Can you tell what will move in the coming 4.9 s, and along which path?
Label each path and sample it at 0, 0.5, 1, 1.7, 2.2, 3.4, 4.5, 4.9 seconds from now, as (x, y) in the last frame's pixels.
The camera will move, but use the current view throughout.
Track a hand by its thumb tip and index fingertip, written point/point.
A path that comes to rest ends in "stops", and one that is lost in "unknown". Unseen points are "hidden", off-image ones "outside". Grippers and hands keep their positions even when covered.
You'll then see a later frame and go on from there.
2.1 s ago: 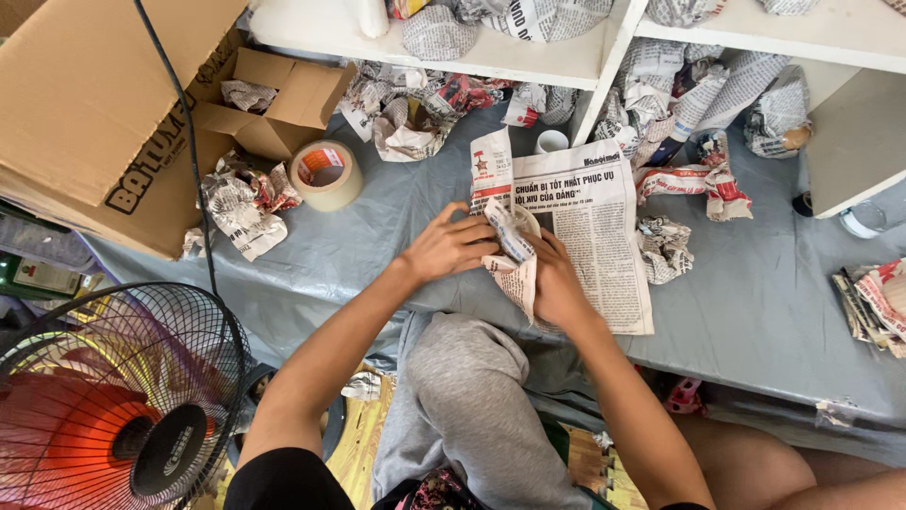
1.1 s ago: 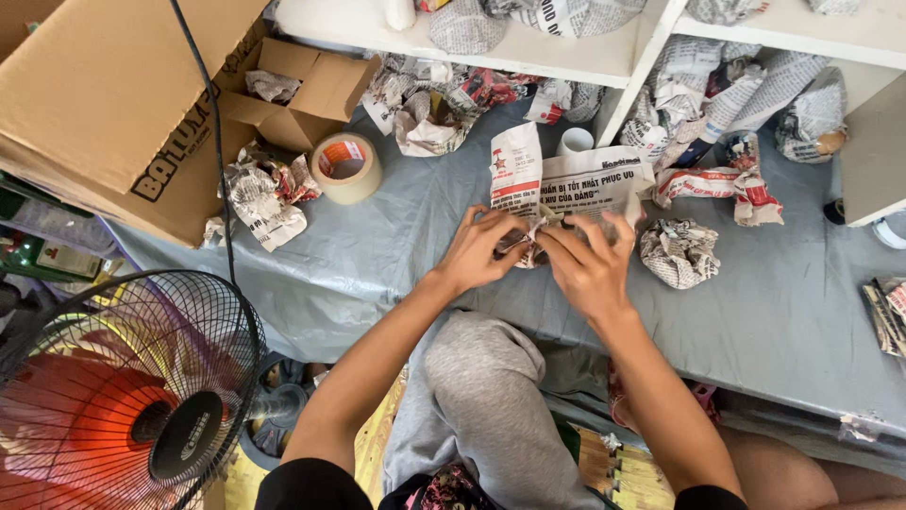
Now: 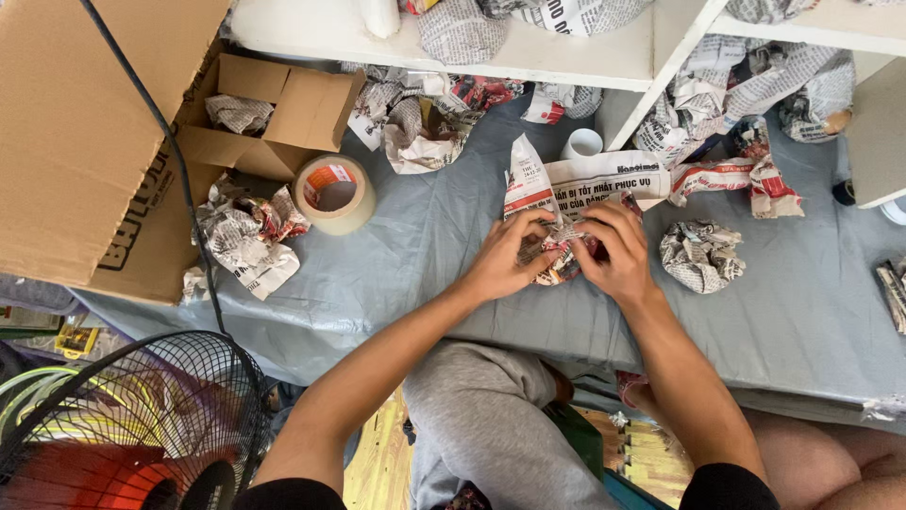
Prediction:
newspaper wrapping with red masthead: (566, 210) (576, 210) (567, 212) (556, 209) (550, 217) (519, 252) (517, 264) (530, 272)
left hand: (555, 257)/(549, 216) (545, 246)/(545, 224) (532, 244)/(511, 188) (519, 242)/(514, 213) (531, 258)/(524, 212) (517, 272)/(497, 236) (505, 289)/(503, 228) (512, 283)/(520, 243)
right hand: (575, 236)/(581, 225) (587, 235)/(596, 237) (543, 280)/(549, 251) (551, 267)/(537, 249) (541, 280)/(531, 262) (551, 283)/(530, 267) (523, 263)/(520, 234) (522, 288)/(528, 251)

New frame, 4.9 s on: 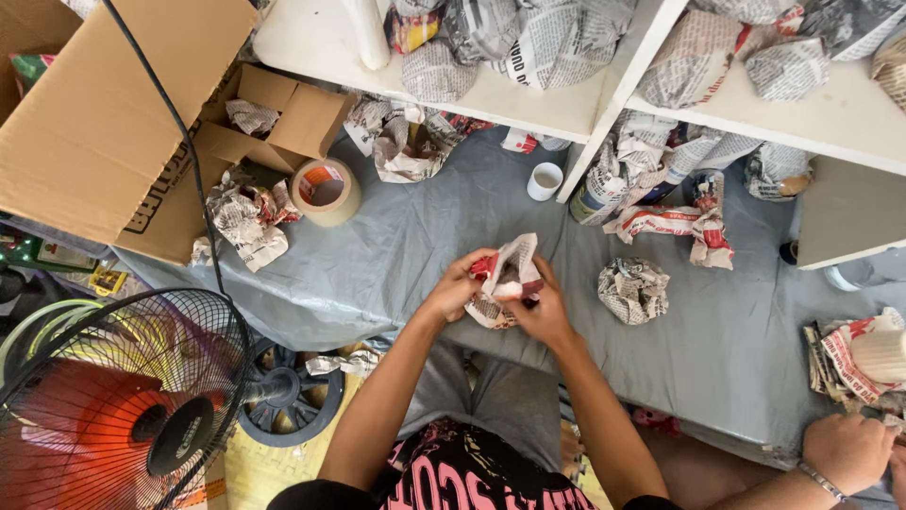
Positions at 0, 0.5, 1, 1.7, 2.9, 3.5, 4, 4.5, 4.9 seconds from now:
newspaper wrapping with red masthead: (505, 280) (505, 282) (517, 281) (534, 273) (529, 196) outside hidden hidden hidden
left hand: (490, 287)/(504, 252) (482, 260)/(509, 251) (513, 255)/(499, 265) (499, 228)/(513, 259) (503, 177)/(504, 154) outside outside unknown
right hand: (494, 294)/(504, 261) (506, 317)/(510, 291) (511, 306)/(515, 294) (522, 289)/(533, 262) (527, 227)/(540, 203) outside outside unknown

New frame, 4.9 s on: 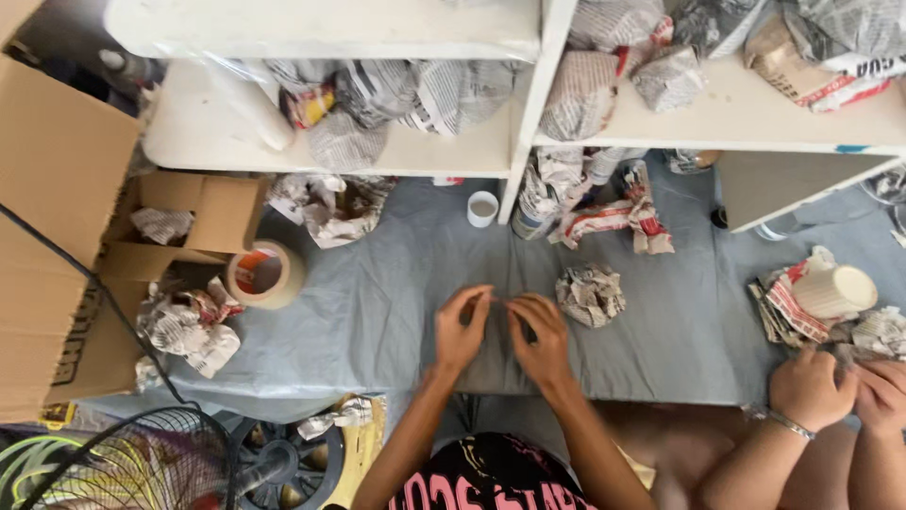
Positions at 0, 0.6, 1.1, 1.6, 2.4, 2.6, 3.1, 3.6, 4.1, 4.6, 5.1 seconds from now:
crumpled newspaper ball: (590, 295) (590, 295) (590, 295) (590, 295) (589, 291) (571, 295) (557, 297) (710, 249) stops
twisted red and white newspaper: (612, 218) (612, 218) (612, 218) (612, 218) (612, 218) (612, 218) (612, 218) (612, 218) (674, 207) stops
small white cup: (481, 208) (481, 208) (481, 208) (481, 208) (481, 208) (481, 208) (481, 208) (481, 208) (481, 208) (481, 208) (496, 246)
left hand: (486, 292)/(488, 283) (492, 296)/(495, 286) (371, 231)/(349, 213) (363, 234)/(333, 221) (549, 291)/(573, 265) (553, 294)/(565, 265) (541, 251)/(544, 237) (544, 241)/(546, 231) (541, 238)/(545, 230) (504, 216)/(482, 183) (511, 250)/(486, 203)
right hand: (509, 308)/(506, 298) (506, 306)/(506, 297) (509, 297)/(510, 292) (507, 295)/(510, 290) (552, 306)/(574, 273) (553, 302)/(567, 271) (574, 286)/(573, 283) (595, 267)/(600, 246) (598, 212)/(627, 186) (517, 248)/(516, 238) (514, 251)/(518, 227)

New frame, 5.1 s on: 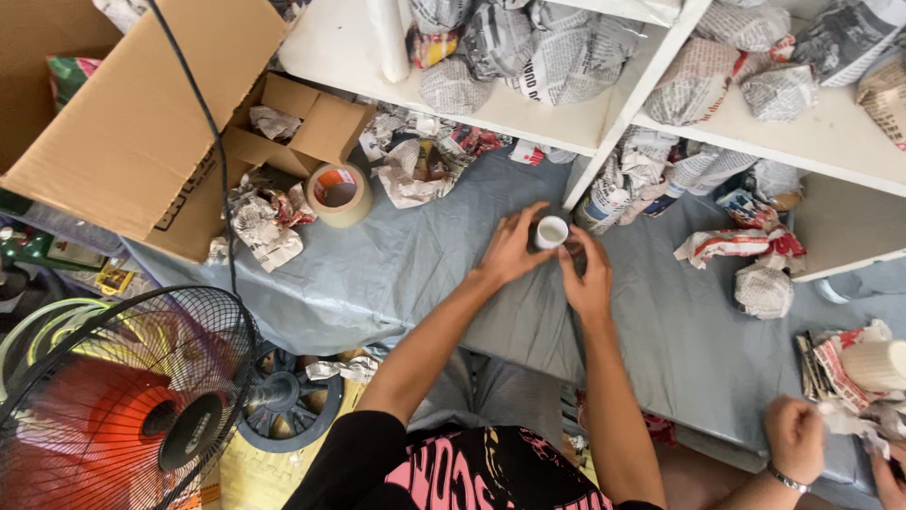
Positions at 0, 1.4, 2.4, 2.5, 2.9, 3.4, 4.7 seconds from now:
small white cup: (551, 232) (553, 259) (560, 255) (568, 257) (576, 274) (580, 286) hidden
crumpled torn newspaper sheet: (419, 171) (419, 171) (458, 224) (472, 248) (498, 256) (513, 248) (516, 286)
left hand: (557, 250)/(546, 198) (539, 277)/(541, 239) (473, 269)/(468, 261) (495, 304)/(492, 290) (467, 284)/(461, 252) (499, 301)/(506, 278) (481, 321)/(470, 299)
right hand: (560, 251)/(570, 229) (541, 271)/(563, 245) (546, 263)/(570, 235) (554, 265)/(578, 238) (564, 276)/(589, 253) (567, 294)/(592, 264) (591, 281)/(606, 269)

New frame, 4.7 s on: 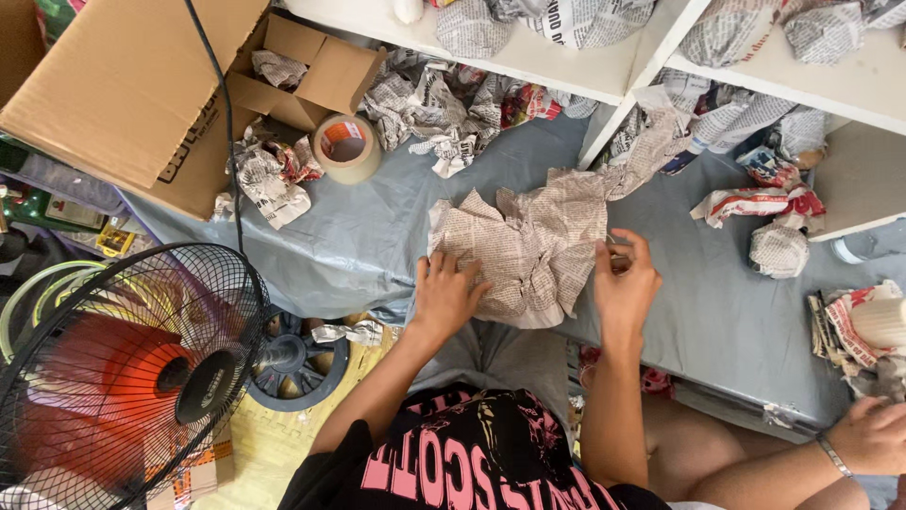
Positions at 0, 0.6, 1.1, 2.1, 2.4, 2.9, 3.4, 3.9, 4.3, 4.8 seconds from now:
small white cup: hidden (599, 248) (599, 248) (566, 263) (513, 275) (506, 296) hidden hidden hidden hidden
crumpled torn newspaper sheet: (527, 248) (522, 245) (524, 251) (526, 250) (531, 245) (544, 252) (538, 259) (542, 257) (547, 249) (527, 251)
left hand: (489, 284)/(478, 262) (504, 290)/(511, 264) (506, 293)/(522, 267) (543, 303)/(526, 239) (479, 293)/(438, 242) (471, 302)/(470, 305) (479, 335)/(485, 286) (509, 289)/(506, 287) (518, 258)/(501, 273) (508, 266)/(503, 268)
right hand: (601, 244)/(617, 231) (554, 278)/(574, 250) (570, 278)/(588, 252) (549, 278)/(586, 250) (502, 290)/(522, 254) (497, 311)/(513, 281) (501, 303)/(510, 279) (538, 313)/(565, 285) (559, 305)/(567, 293) (514, 263)/(529, 249)

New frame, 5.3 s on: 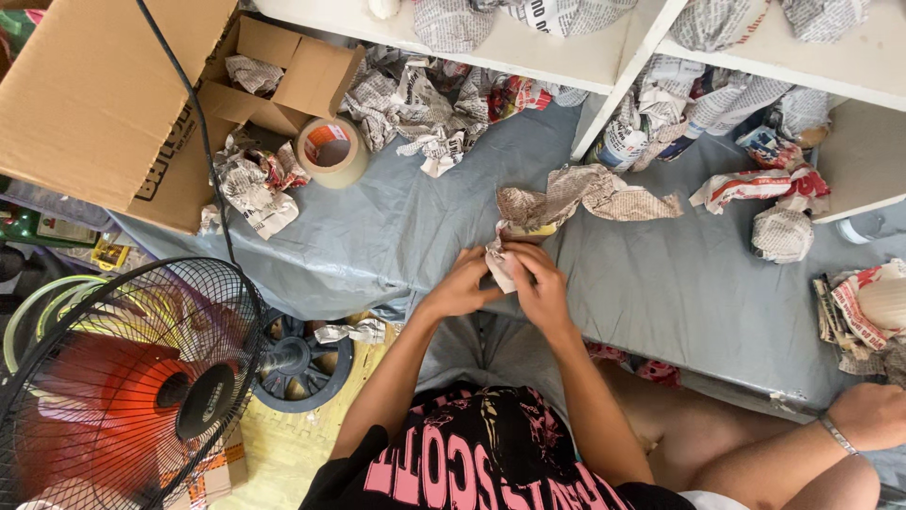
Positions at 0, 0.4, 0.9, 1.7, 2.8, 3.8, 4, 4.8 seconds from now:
crumpled torn newspaper sheet: (521, 241) (518, 242) (517, 239) (524, 249) (483, 228) (533, 259) (528, 272) (525, 284)
left hand: (509, 299)/(513, 271) (500, 282)/(512, 266) (500, 277)/(497, 247) (507, 289)/(509, 251) (508, 260)/(477, 212) (543, 304)/(523, 238) (544, 302)/(527, 243) (541, 312)/(527, 274)
right hand: (506, 263)/(506, 248) (496, 297)/(505, 247) (502, 283)/(508, 239) (522, 275)/(535, 247) (520, 284)/(496, 251) (535, 268)/(546, 245) (530, 276)/(540, 256) (523, 293)/(530, 252)

